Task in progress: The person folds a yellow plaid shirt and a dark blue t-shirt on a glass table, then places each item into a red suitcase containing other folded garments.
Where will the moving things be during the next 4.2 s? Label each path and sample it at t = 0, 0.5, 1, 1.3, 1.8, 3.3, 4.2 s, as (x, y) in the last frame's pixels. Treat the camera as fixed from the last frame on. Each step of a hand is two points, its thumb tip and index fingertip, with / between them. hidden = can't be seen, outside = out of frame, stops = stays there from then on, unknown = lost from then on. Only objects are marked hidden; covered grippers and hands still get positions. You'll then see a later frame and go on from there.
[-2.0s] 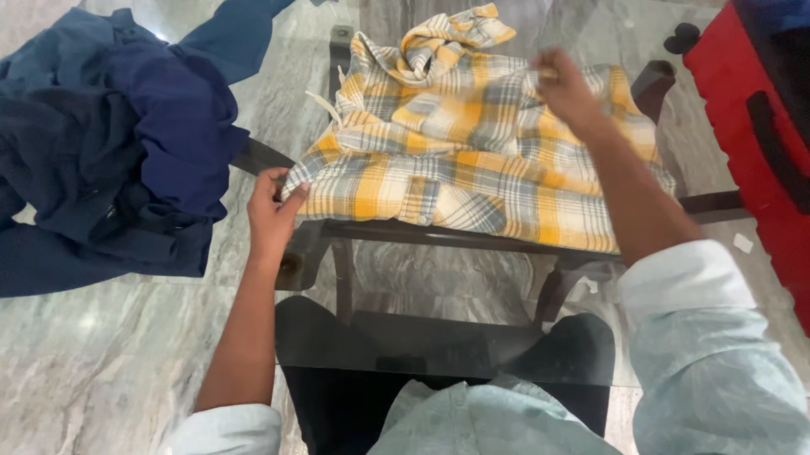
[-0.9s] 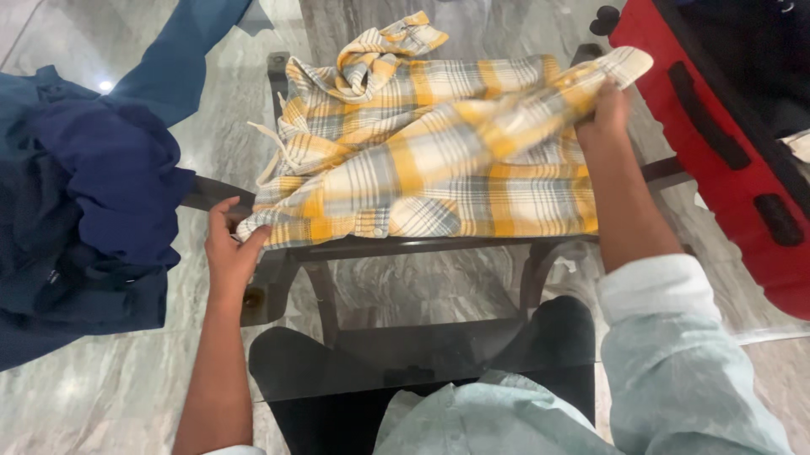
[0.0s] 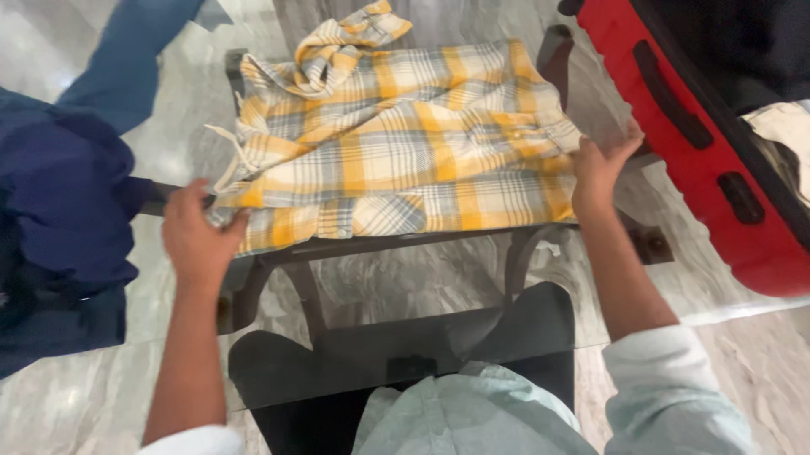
yellow plaid shirt: (399, 145) (397, 154) (396, 157) (396, 159) (393, 158) (393, 192) (405, 206)
left hand: (242, 216)/(208, 188) (238, 260)/(202, 238) (312, 269)/(278, 224) (328, 255)/(318, 211) (316, 242)/(291, 199) (226, 72)/(219, 64) (244, 216)/(246, 208)
right hand: (588, 137)/(629, 112) (508, 171)/(517, 145) (482, 206)/(480, 175) (428, 243)/(419, 192) (512, 177)/(524, 151) (486, 66)/(482, 60) (541, 146)/(538, 135)

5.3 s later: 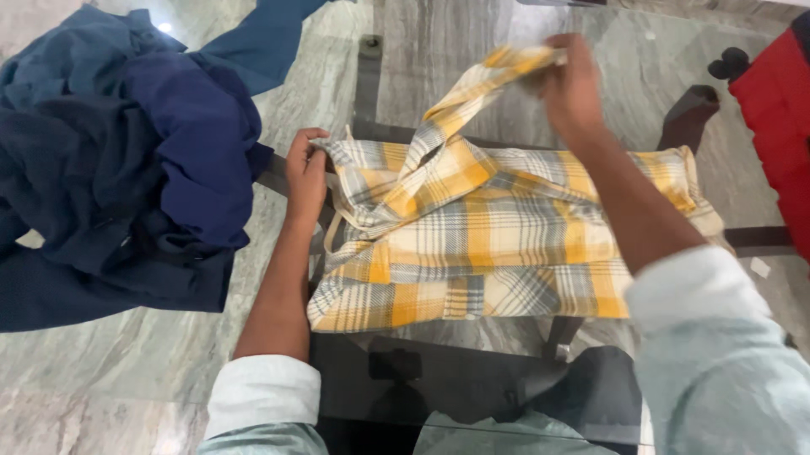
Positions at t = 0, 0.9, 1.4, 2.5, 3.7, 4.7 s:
yellow plaid shirt: (500, 230) (533, 235) (540, 238) (517, 237) (503, 231) (502, 237)
left hand: (321, 154)/(328, 140) (351, 185)/(372, 168) (354, 175)/(366, 162) (360, 168)/(345, 146) (334, 158)/(302, 123) (372, 176)/(368, 167)
right hand: (553, 69)/(549, 47) (693, 338)/(699, 319) (802, 330)/(761, 301) (711, 220)/(722, 205) (675, 164)/(697, 143) (604, 168)/(621, 146)

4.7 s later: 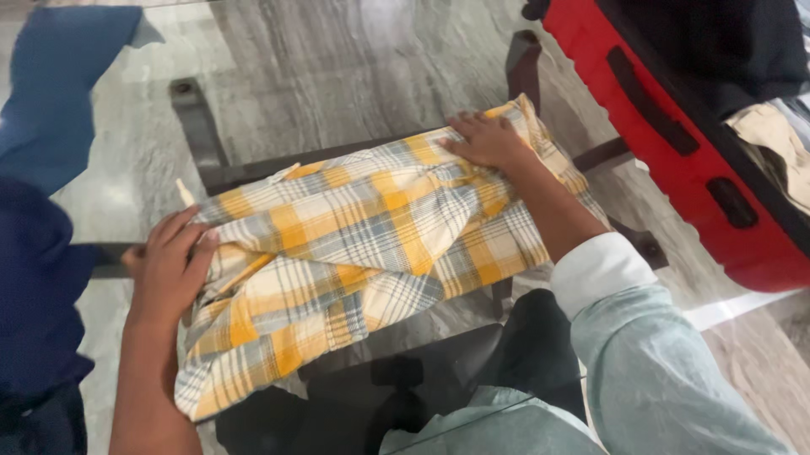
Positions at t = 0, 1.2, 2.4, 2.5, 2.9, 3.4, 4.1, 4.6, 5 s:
yellow plaid shirt: (380, 243) (364, 218) (372, 235) (373, 237) (382, 228) (407, 236) (400, 238) (396, 238) (388, 228)
left hand: (213, 239)/(210, 229) (308, 326)/(267, 273) (275, 411)/(216, 399) (277, 403)/(225, 392) (291, 417)/(268, 404) (253, 348)/(233, 345) (236, 338)/(219, 356) (213, 359)/(197, 366) (334, 432)/(330, 393)
right hand: (451, 143)/(461, 116) (526, 125)/(532, 83) (547, 176)/(560, 144) (517, 190)/(524, 158) (495, 185)/(500, 145) (478, 199)/(495, 156) (457, 214)/(466, 172) (459, 212)/(469, 164) (444, 195)/(437, 157)

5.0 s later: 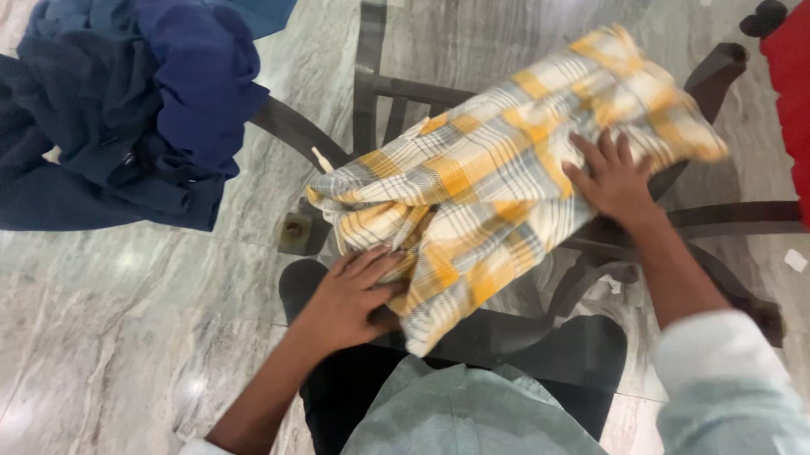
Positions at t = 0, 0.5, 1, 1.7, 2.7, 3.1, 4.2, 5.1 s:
yellow plaid shirt: (506, 177) (500, 152) (503, 149) (511, 145) (513, 145) (469, 182) (440, 178) (449, 174)
left hand: (392, 321)/(403, 287) (453, 319)/(455, 278) (463, 300)/(465, 253) (464, 288)/(475, 256) (385, 241)/(401, 206) (275, 212)/(292, 176) (571, 256)/(570, 188) (599, 153)/(598, 142)
right hand: (567, 176)/(576, 136) (564, 134)/(585, 107) (558, 176)/(581, 161) (537, 343)/(548, 294) (509, 316)/(482, 285) (406, 404)/(376, 380) (670, 168)/(690, 171) (679, 156)/(670, 133)

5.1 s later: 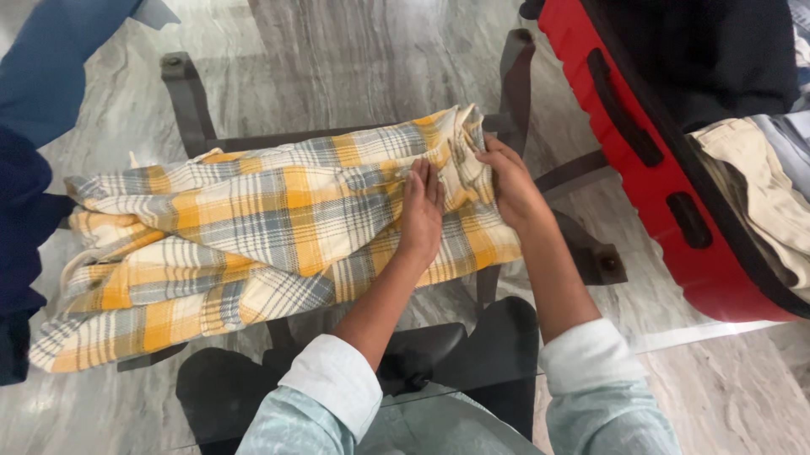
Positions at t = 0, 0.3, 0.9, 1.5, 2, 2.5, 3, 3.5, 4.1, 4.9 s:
yellow plaid shirt: (285, 234) (270, 245) (258, 244) (261, 241) (268, 246) (261, 247) (258, 248) (258, 245) stops
left hand: (412, 174)/(419, 159) (373, 178)/(379, 160) (371, 177)/(338, 151) (406, 246)/(370, 199) (390, 240)/(365, 233) (391, 247)/(360, 193) (402, 235)/(387, 197) (392, 190)/(378, 176) (389, 138)/(381, 138) (384, 154)/(358, 102)
right hand: (476, 157)/(470, 137) (394, 205)/(387, 172) (448, 221)/(437, 176) (438, 179)/(437, 154) (437, 128)/(438, 126) (359, 175)/(350, 144) (422, 117)/(411, 106) (410, 160)/(408, 152) (411, 158)/(407, 148) (393, 172)/(397, 145)

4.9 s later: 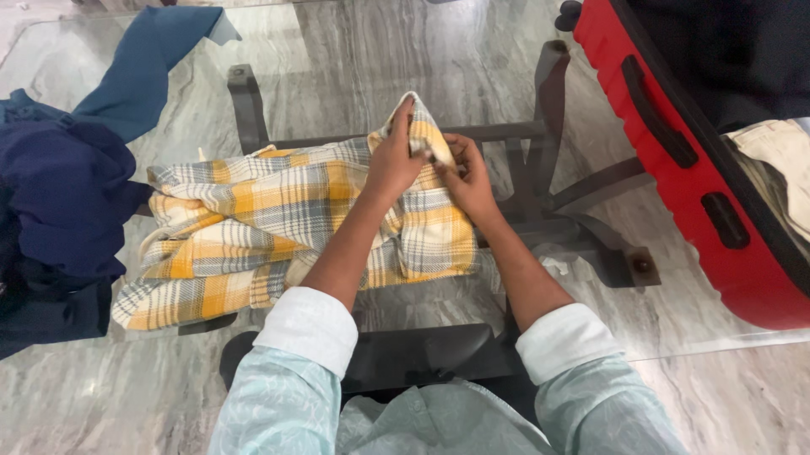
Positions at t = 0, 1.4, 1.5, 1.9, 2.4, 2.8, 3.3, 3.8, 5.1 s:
yellow plaid shirt: (306, 224) (352, 181) (392, 158) (452, 163) (446, 159) (449, 159) (451, 158) (451, 165) (446, 165)
left hand: (429, 147)/(408, 98) (434, 246)/(445, 195) (449, 220)/(456, 181) (405, 296)/(418, 243) (406, 243)/(408, 191) (389, 229)/(372, 226) (393, 207)/(376, 184) (407, 288)/(406, 233) (358, 222)/(372, 213)
right hand: (437, 165)/(443, 139) (490, 151)/(515, 109) (523, 178)/(546, 140) (513, 261)/(537, 219) (492, 269)/(501, 223) (543, 226)/(552, 206) (518, 215)/(540, 188) (515, 256)/(511, 217) (517, 244)/(514, 223)

